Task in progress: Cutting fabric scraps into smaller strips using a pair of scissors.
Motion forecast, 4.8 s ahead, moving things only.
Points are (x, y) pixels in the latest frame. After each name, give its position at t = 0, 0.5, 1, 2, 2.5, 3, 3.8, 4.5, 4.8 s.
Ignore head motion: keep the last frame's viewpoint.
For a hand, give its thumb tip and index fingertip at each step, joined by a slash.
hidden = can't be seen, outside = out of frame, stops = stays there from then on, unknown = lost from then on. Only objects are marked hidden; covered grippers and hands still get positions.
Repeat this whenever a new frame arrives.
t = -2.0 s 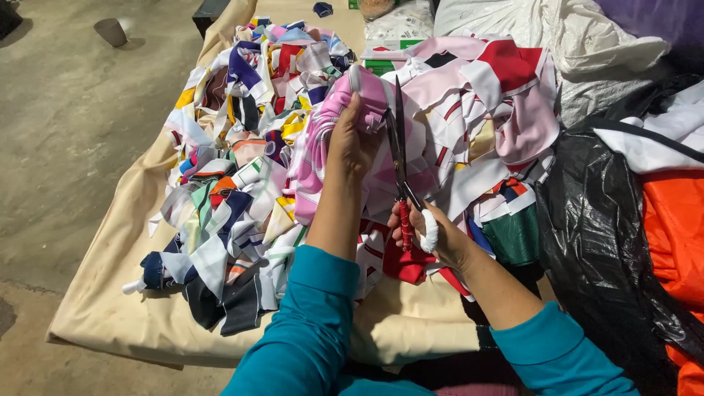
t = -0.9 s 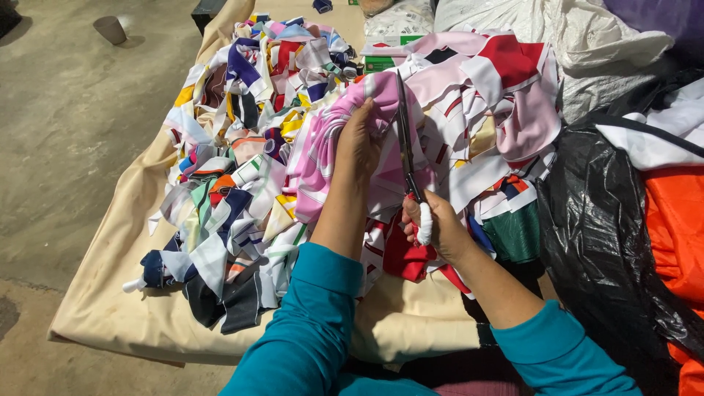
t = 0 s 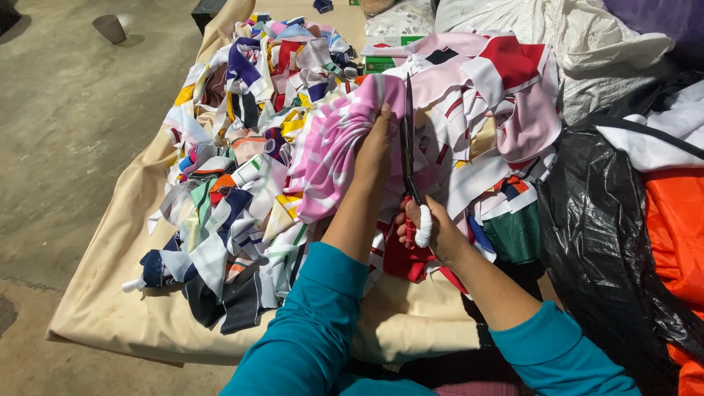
left hand: (387, 109)/(390, 115) (397, 111)/(395, 118) (377, 89)/(386, 121) (387, 101)/(379, 98) (408, 99)/(394, 100) (392, 110)/(387, 115) (393, 113)/(393, 129) (372, 87)/(381, 106) (390, 87)/(405, 109)
right hand: (407, 197)/(402, 208) (410, 193)/(404, 204) (389, 211)/(394, 215) (401, 206)/(393, 214) (402, 202)/(398, 206) (404, 200)/(398, 205) (407, 196)/(401, 205) (399, 206)/(392, 214) (409, 199)/(399, 206)

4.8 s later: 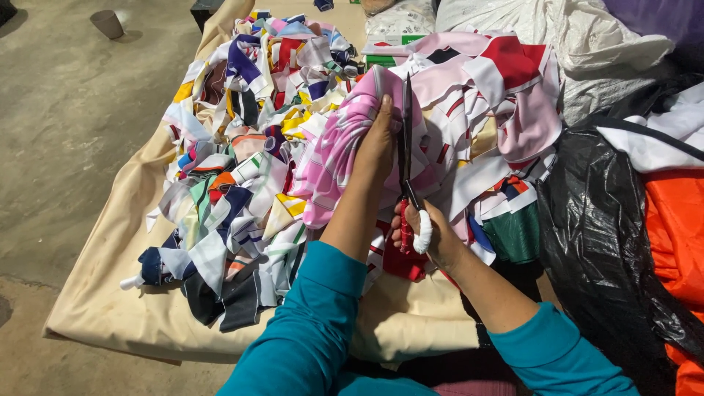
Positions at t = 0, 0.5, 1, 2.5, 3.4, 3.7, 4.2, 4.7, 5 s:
pink fabric with white stripes: (347, 137) (347, 138) (350, 139) (345, 134) (336, 139) (342, 139) (351, 140) (348, 144) (333, 145)
left hand: (389, 89)/(404, 110) (390, 93)/(407, 104) (402, 114)/(402, 106) (391, 96)/(388, 81) (376, 95)/(371, 109) (386, 99)/(385, 112) (410, 110)/(418, 110) (402, 112)/(404, 124) (373, 92)/(384, 98)
right hand: (407, 202)/(397, 209) (402, 201)/(397, 210) (406, 197)/(401, 207) (402, 204)/(393, 213) (387, 210)/(390, 221) (398, 205)/(389, 214) (409, 199)/(397, 207) (398, 205)/(400, 213) (384, 218)/(390, 222)

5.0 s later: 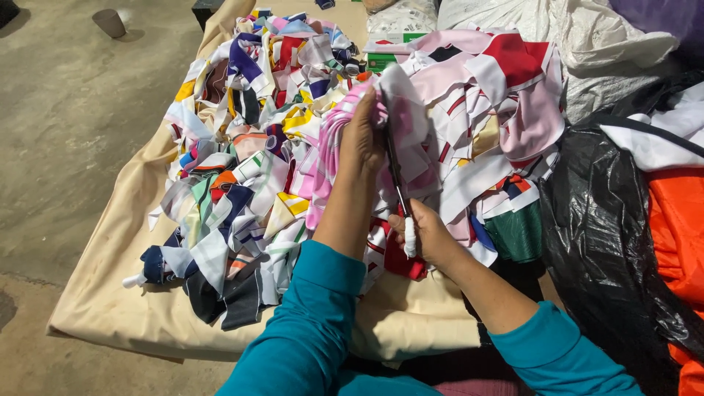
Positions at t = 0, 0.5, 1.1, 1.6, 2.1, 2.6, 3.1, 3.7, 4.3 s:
large scissors with red and white wrapped handles: (398, 183) (407, 179) (413, 175) (394, 185) (406, 178) (410, 176) (404, 178) stops
pink fabric with white stripes: (336, 143) (348, 138) (351, 139) (329, 144) (341, 141) (343, 143) (335, 144) stops
left hand: (376, 90)/(387, 96) (393, 92)/(403, 97) (409, 117)/(405, 101) (368, 97)/(373, 107) (373, 89)/(400, 110) (396, 94)/(403, 96) (362, 93)/(373, 87) (368, 96)/(377, 89) (385, 99)/(384, 97)
right hand: (387, 216)/(393, 221) (402, 202)/(397, 208) (406, 198)/(402, 206) (385, 216)/(390, 219) (403, 201)/(396, 208) (403, 198)/(400, 208) (399, 202)/(398, 210) stops

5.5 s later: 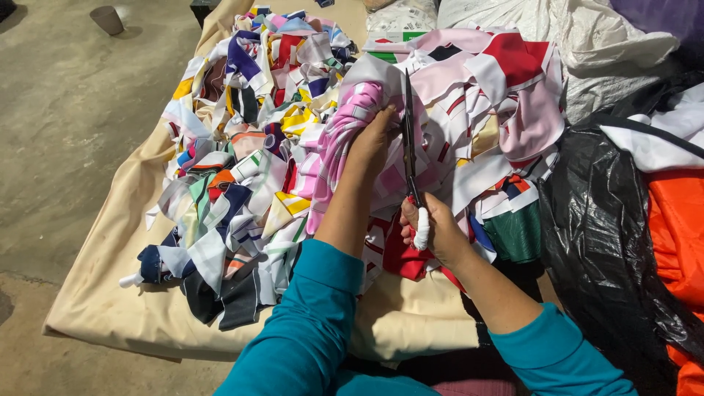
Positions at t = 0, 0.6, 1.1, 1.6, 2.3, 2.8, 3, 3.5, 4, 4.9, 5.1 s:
large scissors with red and white wrapped handles: (410, 176) (405, 176) (404, 179) (410, 176) (414, 175) (407, 176) (406, 175) (410, 173) (396, 182) (411, 176) (416, 174)
pink fabric with white stripes: (343, 134) (336, 137) (340, 135) (348, 137) (351, 136) (340, 140) (340, 140) (340, 140) (330, 143) (342, 150) (344, 150)
left hand: (401, 106)/(393, 95) (388, 104)/(389, 115) (394, 104)/(391, 101) (401, 107)/(400, 104) (408, 115)/(404, 107) (397, 101)/(399, 100) (394, 109)/(393, 104) (391, 114)/(391, 111) (366, 102)/(375, 105) (396, 112)/(407, 128) (398, 122)/(406, 132)
right hand: (403, 199)/(403, 210) (394, 206)/(399, 215) (400, 202)/(397, 210) (404, 197)/(400, 207) (406, 193)/(403, 205) (396, 204)/(398, 212) (395, 202)/(396, 211) (404, 194)/(403, 205) (387, 211)/(392, 218) (403, 195)/(398, 211) (408, 196)/(401, 209)

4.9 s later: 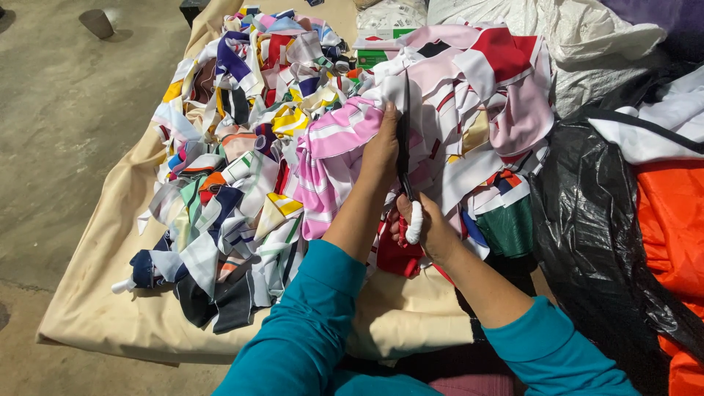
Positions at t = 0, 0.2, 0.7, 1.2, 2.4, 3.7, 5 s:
large scissors with red and white wrapped handles: (405, 174) (410, 171) (417, 169) (417, 167) (422, 163) (477, 233) (473, 231)
white and pale pink fabric piece: hidden hidden hidden hidden hidden (415, 185) (473, 104)
left hand: (389, 110)/(401, 125) (391, 120)/(400, 129) (405, 113)/(413, 124) (403, 113)/(412, 129) (406, 116)/(408, 126) (427, 162)/(424, 167) (309, 139)/(315, 140)
right hand: (398, 193)/(393, 209) (403, 193)/(397, 207) (405, 186)/(399, 199) (406, 190)/(404, 201) (414, 180)/(406, 189) (467, 282)/(456, 278) (461, 278)/(455, 275)

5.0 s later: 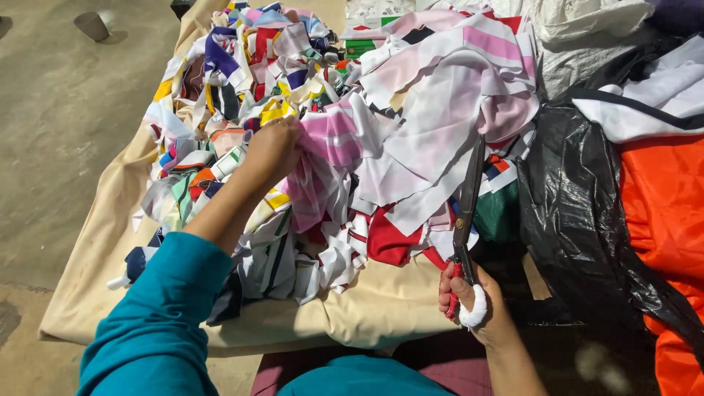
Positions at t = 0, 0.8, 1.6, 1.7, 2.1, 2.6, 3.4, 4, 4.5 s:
large scissors with red and white wrapped handles: (463, 231) (464, 231) (463, 230) (462, 229) (469, 218) (471, 175) (426, 98) (432, 112) (431, 114)
pink fabric with white stripes: (328, 148) (351, 125) (318, 117) (328, 120) (356, 132) (382, 136) (326, 136) (315, 127) (301, 124)
left hand: (295, 142)/(301, 144) (356, 117)/(348, 95) (287, 98)/(296, 104) (317, 147)/(315, 142) (393, 193)/(388, 158) (442, 187)/(424, 149) (272, 91)/(263, 71) (362, 190)/(354, 148) (249, 131)/(261, 107)
right hand: (452, 280)/(446, 276) (452, 281)/(446, 277) (450, 278)/(443, 274) (450, 278)/(443, 275) (438, 263)/(444, 262) (419, 217)/(434, 196) (400, 152)/(408, 147) (404, 152)/(414, 155) (405, 156)/(414, 160)

